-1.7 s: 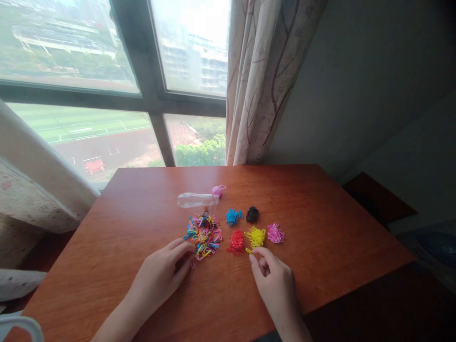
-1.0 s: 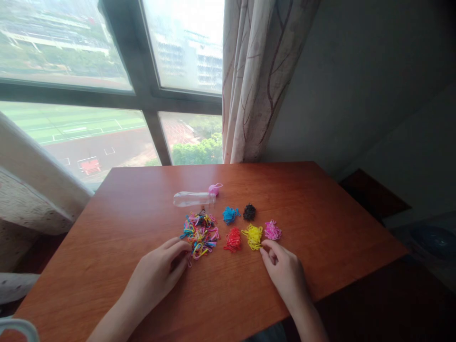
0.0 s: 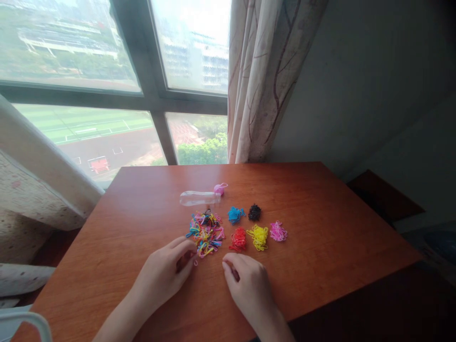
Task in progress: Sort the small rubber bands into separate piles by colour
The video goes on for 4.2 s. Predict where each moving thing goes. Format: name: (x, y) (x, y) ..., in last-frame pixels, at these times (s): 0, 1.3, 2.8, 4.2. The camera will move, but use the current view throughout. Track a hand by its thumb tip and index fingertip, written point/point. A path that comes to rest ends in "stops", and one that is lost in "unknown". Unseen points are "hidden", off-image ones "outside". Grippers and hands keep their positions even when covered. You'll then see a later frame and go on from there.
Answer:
left hand: (192, 256)/(196, 259) (194, 254)/(200, 256) (202, 257)/(209, 255) (203, 255)/(210, 258)
right hand: (229, 263)/(224, 268) (223, 266)/(218, 271) (230, 261)/(224, 263) (250, 260)/(242, 260)

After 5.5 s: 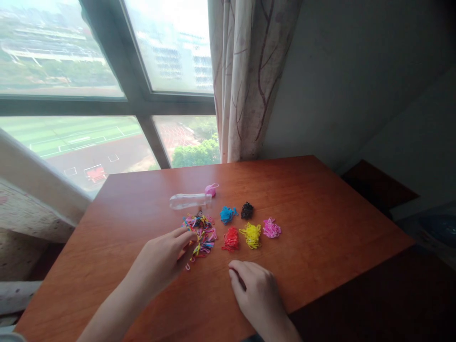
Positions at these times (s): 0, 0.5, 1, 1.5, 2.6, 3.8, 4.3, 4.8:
left hand: (191, 246)/(195, 247) (189, 260)/(189, 264) (183, 262)/(189, 260) (181, 260)/(188, 261) (182, 259)/(188, 261) (182, 259)/(188, 260) (182, 247)/(186, 245) (182, 248)/(185, 248)
right hand: (236, 272)/(229, 273) (215, 262)/(208, 258) (215, 255)/(209, 255) (198, 254)/(197, 257) (249, 211)/(247, 215) (217, 253)/(211, 257) (215, 264)/(207, 270) (215, 272)/(207, 277)

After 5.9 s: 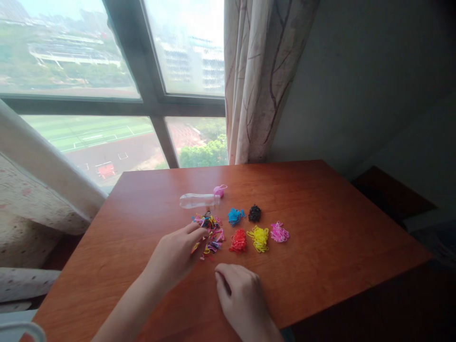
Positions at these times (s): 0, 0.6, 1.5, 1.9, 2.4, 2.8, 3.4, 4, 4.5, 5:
pink rubber band: hidden hidden hidden (210, 256) (209, 259) (217, 257) (286, 235) hidden hidden hidden
left hand: (204, 239)/(208, 239) (190, 251)/(193, 254) (188, 253)/(196, 254) (189, 253)/(196, 253) (188, 253)/(195, 254) (189, 254)/(195, 254) (188, 252)/(194, 253) (187, 253)/(194, 254) (187, 259)/(195, 260) (188, 261)/(196, 261)
right hand: (223, 274)/(216, 279) (217, 260)/(212, 251) (219, 243)/(216, 246) (220, 258)/(216, 259) (217, 261)/(213, 265) (225, 260)/(222, 266) (291, 236)/(290, 239) (262, 242)/(259, 244) (221, 268)/(216, 275) (221, 270)/(217, 279)

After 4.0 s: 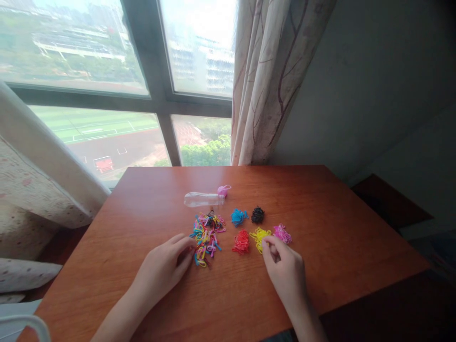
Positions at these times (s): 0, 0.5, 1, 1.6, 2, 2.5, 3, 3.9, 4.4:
blue rubber band: hidden hidden hidden hidden hidden (198, 242) (242, 211) hidden hidden
left hand: (190, 251)/(197, 252) (190, 256)/(198, 258) (191, 259)/(199, 259) (192, 257)/(199, 260) (191, 257)/(198, 260) (192, 251)/(198, 255) (239, 211)/(238, 215) (217, 220)/(217, 225) (192, 256)/(197, 258)
right hand: (265, 243)/(262, 246) (224, 267)/(218, 274) (224, 270)/(220, 278) (224, 270)/(219, 279) (224, 271)/(220, 280) (222, 270)/(217, 278) (212, 267)/(208, 267) (218, 266)/(210, 266) (218, 266)/(212, 271)

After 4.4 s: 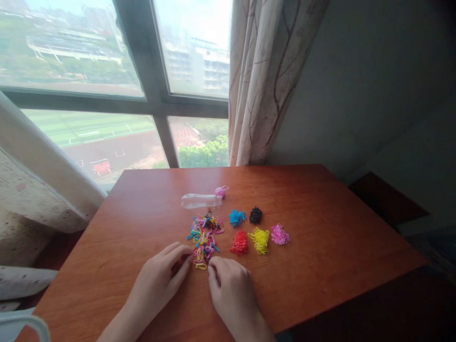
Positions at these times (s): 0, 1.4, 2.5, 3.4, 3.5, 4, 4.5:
yellow rubber band: (201, 266) (201, 266) (201, 266) (203, 266) (203, 265) (259, 253) (264, 251)
right hand: (216, 268)/(210, 273) (262, 222)/(259, 224) (217, 276)/(212, 281) (212, 273)/(207, 277) (213, 273)/(208, 278) (264, 256)/(259, 259) (269, 254)/(266, 256)

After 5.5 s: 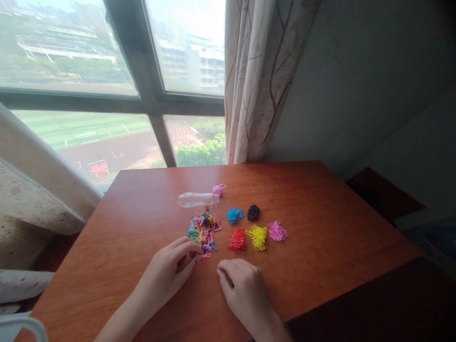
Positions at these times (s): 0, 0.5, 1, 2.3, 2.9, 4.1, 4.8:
pink rubber band: (200, 255) (235, 234) (278, 223) hidden hidden hidden hidden
pink rubber band: hidden hidden hidden hidden (211, 253) (278, 232) hidden
left hand: (196, 255)/(203, 258) (232, 235)/(235, 240) (278, 221)/(277, 213) (189, 255)/(193, 255) stops
right hand: (225, 272)/(220, 279) (227, 271)/(223, 279) (226, 271)/(224, 280) (217, 263)/(214, 264) (217, 258)/(212, 263) (279, 234)/(278, 234) (256, 246)/(251, 245)

